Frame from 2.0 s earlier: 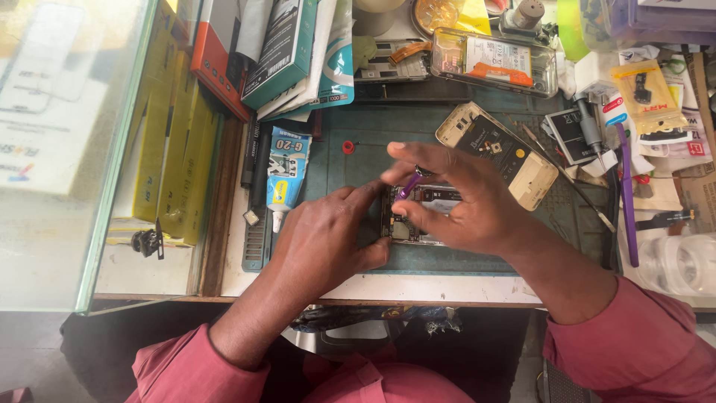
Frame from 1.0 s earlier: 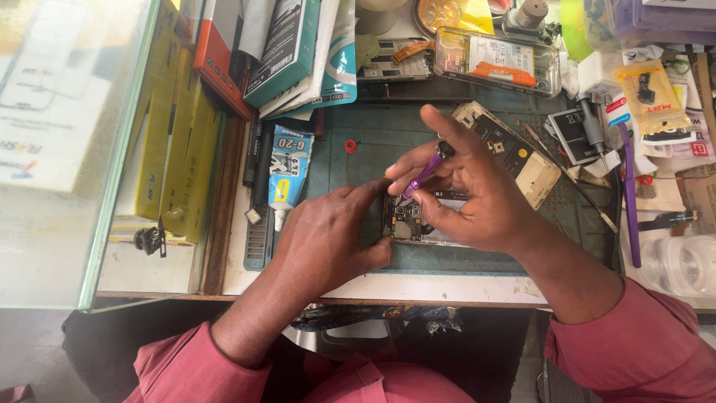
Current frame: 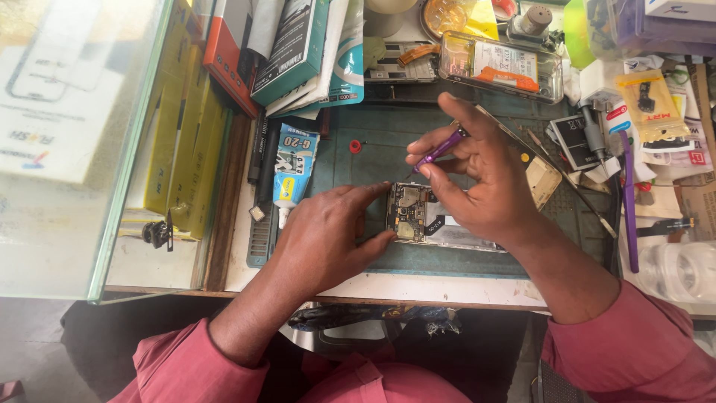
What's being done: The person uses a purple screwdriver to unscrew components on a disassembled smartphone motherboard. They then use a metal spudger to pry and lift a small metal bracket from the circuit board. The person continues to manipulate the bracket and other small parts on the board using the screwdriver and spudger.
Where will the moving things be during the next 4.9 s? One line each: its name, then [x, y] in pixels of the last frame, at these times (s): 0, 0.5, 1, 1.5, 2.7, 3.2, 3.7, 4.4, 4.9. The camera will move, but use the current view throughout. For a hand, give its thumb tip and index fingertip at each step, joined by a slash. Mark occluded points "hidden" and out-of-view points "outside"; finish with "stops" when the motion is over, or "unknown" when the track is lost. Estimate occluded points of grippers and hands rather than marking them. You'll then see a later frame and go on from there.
purple screwdriver: [440, 150] [425, 154] [422, 158] [419, 163] [421, 162] [423, 159] [423, 161] [433, 158] [446, 152]
right hand: [428, 173]/[444, 99] [413, 175]/[427, 104] [403, 174]/[405, 125] [414, 177]/[407, 129] [419, 174]/[416, 122] [409, 173]/[416, 111] [412, 174]/[414, 121] [419, 172]/[430, 112] [430, 165]/[451, 99]

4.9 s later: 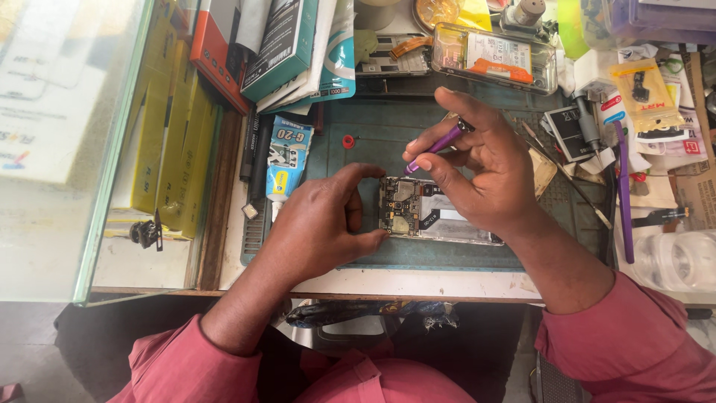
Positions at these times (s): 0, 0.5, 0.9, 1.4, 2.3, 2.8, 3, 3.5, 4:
purple screwdriver: [437, 147] [425, 168] [429, 163] [437, 150] [432, 159] [418, 168] [423, 164] [420, 168] [413, 175]
thin dark metal bracket strip: [381, 204] [377, 203] [377, 202] [376, 203] [370, 199] stops
left hand: [378, 239]/[381, 174] [373, 236]/[374, 172] [372, 237]/[375, 173] [371, 237]/[371, 171] [368, 234]/[363, 169] stops
right hand: [422, 161]/[442, 94] [409, 188]/[414, 123] [414, 182]/[421, 118] [423, 166]/[438, 99] [416, 178]/[428, 109] [407, 185]/[411, 128] [411, 180]/[415, 122] [411, 181]/[420, 141] [405, 188]/[409, 150]

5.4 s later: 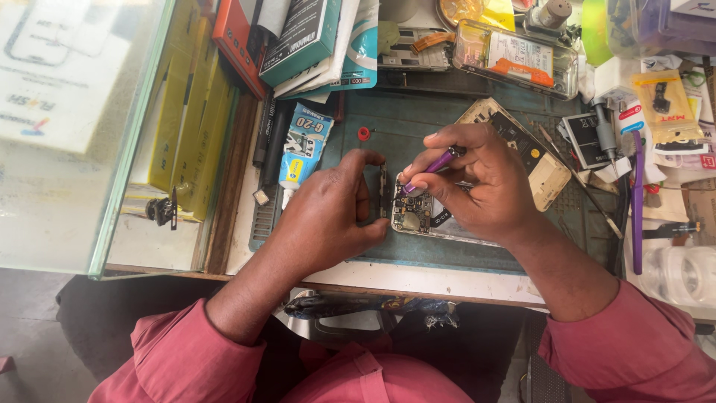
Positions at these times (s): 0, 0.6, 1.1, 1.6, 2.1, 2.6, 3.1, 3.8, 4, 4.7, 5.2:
purple screwdriver: [433, 168] [559, 99] [443, 164] [435, 168] [481, 138] [456, 155] [414, 206] [578, 155] [574, 160] [584, 145] [454, 180]
thin dark metal bracket strip: [383, 191] [383, 193] [382, 192] [382, 192] [382, 193] [380, 193] [383, 193] [387, 196] [389, 196] [394, 200] [400, 205]
left hand: [378, 224]/[376, 160] [382, 225]/[379, 159] [378, 226]/[377, 160] [379, 227]/[377, 162] [379, 227]/[376, 161] [376, 227]/[375, 162] [378, 225]/[376, 160] [380, 230]/[384, 162] [381, 230]/[387, 162] [384, 236]/[400, 166] [380, 241]/[408, 171]
right hand: [425, 180]/[433, 141] [538, 103]/[574, 63] [433, 175]/[443, 142] [428, 181]/[437, 149] [467, 147]/[493, 117] [439, 167]/[438, 142] [407, 212]/[405, 193] [545, 174]/[560, 180] [547, 183]/[560, 179] [554, 165]/[588, 172] [417, 195]/[419, 175]

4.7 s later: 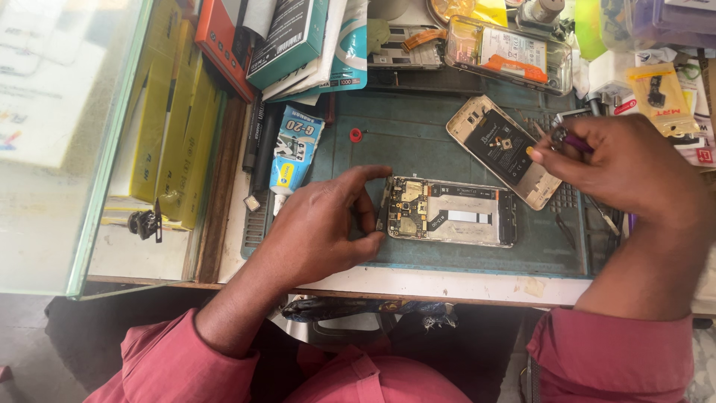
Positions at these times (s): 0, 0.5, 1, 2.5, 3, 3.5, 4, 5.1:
purple screwdriver: [576, 142] [445, 181] [443, 178] [450, 180] [442, 180] [447, 188] [433, 192] [473, 153]
thin dark metal bracket strip: [384, 204] [390, 209] [391, 204] [395, 194] [390, 201] [379, 207] [377, 211] [367, 195]
left hand: [374, 241]/[390, 169] [371, 246]/[397, 174] [371, 239]/[399, 169] [364, 233]/[399, 180] [364, 229]/[395, 186] [358, 228]/[386, 195] [357, 218]/[374, 201] [345, 204]/[359, 175]
right hand: [546, 163]/[580, 169] [408, 197]/[409, 177] [408, 192]/[412, 176] [416, 188]/[421, 177] [414, 193]/[422, 178] [411, 200]/[407, 190] [409, 202]/[394, 192] [450, 163]/[443, 178]

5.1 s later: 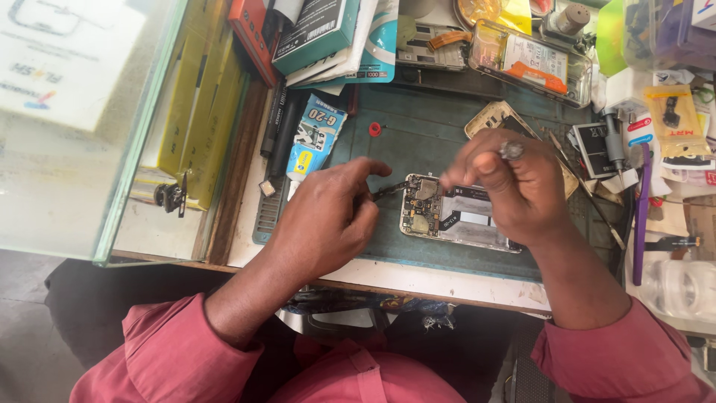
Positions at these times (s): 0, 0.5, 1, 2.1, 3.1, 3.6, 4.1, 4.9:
purple screwdriver: [503, 157] [428, 201] [541, 158] [504, 181] [556, 153] [491, 186] [469, 183] [452, 187]
opened smartphone with exposed motherboard: [462, 214] [462, 214] [462, 214] [473, 210] [467, 216] [457, 211] [449, 221] [447, 226]
left hand: [365, 197]/[382, 169] [364, 197]/[382, 159] [366, 199]/[385, 163] [416, 208]/[421, 146] [414, 246]/[414, 166] [405, 241]/[411, 159] [400, 244]/[414, 157] [399, 248]/[410, 164]
right hand: [481, 164]/[469, 180] [420, 208]/[415, 193] [521, 175]/[523, 154] [475, 182]/[461, 164] [522, 158]/[519, 140] [474, 193]/[457, 164] [456, 194]/[447, 176] [446, 198]/[443, 181]

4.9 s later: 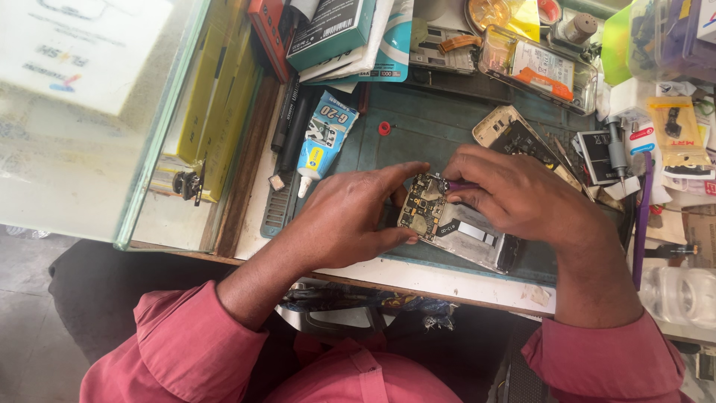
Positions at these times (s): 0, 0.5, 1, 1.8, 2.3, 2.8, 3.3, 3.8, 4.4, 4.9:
purple screwdriver: [461, 187] [457, 183] [480, 160] [448, 169] stops
metal spudger: hidden hidden hidden [599, 197] [584, 199] [631, 221] [475, 286] [474, 293] [461, 296] [469, 295]
left hand: [410, 244]/[424, 162] [410, 242]/[423, 161] [410, 251]/[421, 170] [407, 253]/[420, 173] [409, 258]/[425, 176] [410, 254]/[421, 178] stops
right hand: [456, 198]/[453, 180] [455, 195]/[454, 177] [462, 169]/[459, 144] [545, 121]/[547, 122] [588, 214]/[596, 199] [615, 213]/[645, 200] [458, 265]/[463, 252] [452, 266]/[459, 253] [444, 264]/[448, 258] [460, 269]/[454, 258]

